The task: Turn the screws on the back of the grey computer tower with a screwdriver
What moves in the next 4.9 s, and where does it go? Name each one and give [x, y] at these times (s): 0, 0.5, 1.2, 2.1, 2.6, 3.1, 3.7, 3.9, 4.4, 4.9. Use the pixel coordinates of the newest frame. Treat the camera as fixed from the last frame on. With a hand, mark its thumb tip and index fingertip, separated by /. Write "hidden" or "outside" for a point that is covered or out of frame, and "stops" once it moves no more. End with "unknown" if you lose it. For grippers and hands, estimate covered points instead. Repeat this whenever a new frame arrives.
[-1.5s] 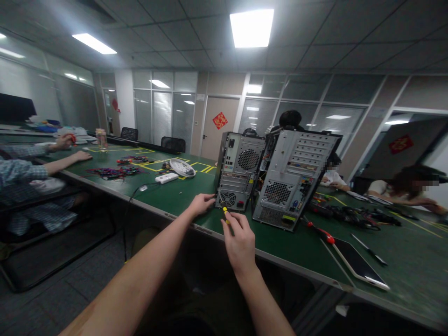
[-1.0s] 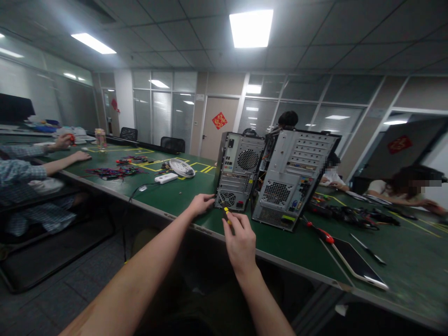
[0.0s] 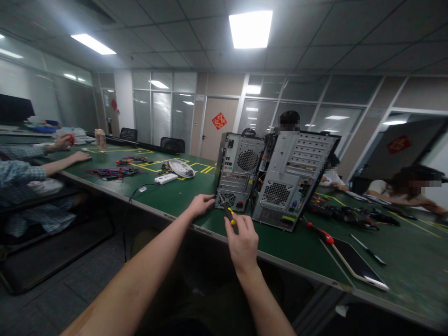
yellow and black screwdriver: [232, 217] [230, 218] [229, 217] [222, 216] [224, 214] [224, 214] [226, 214] [226, 213] stops
right hand: [229, 218]/[228, 216] [229, 219]/[228, 216] [226, 220]/[226, 215] [222, 222]/[220, 211] stops

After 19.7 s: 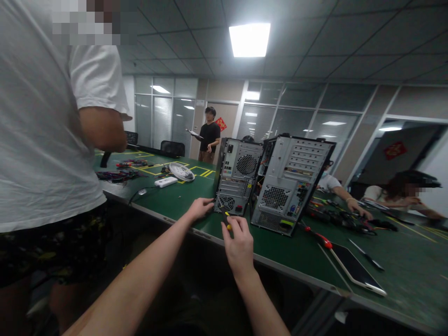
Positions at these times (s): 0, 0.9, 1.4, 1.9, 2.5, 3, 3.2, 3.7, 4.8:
right hand: [226, 223]/[224, 219] [226, 224]/[222, 216] [225, 224]/[222, 216] [222, 225]/[219, 215] [224, 224]/[221, 215] [226, 223]/[223, 215] [225, 224]/[222, 215] [223, 218]/[222, 213] [225, 214]/[221, 210]

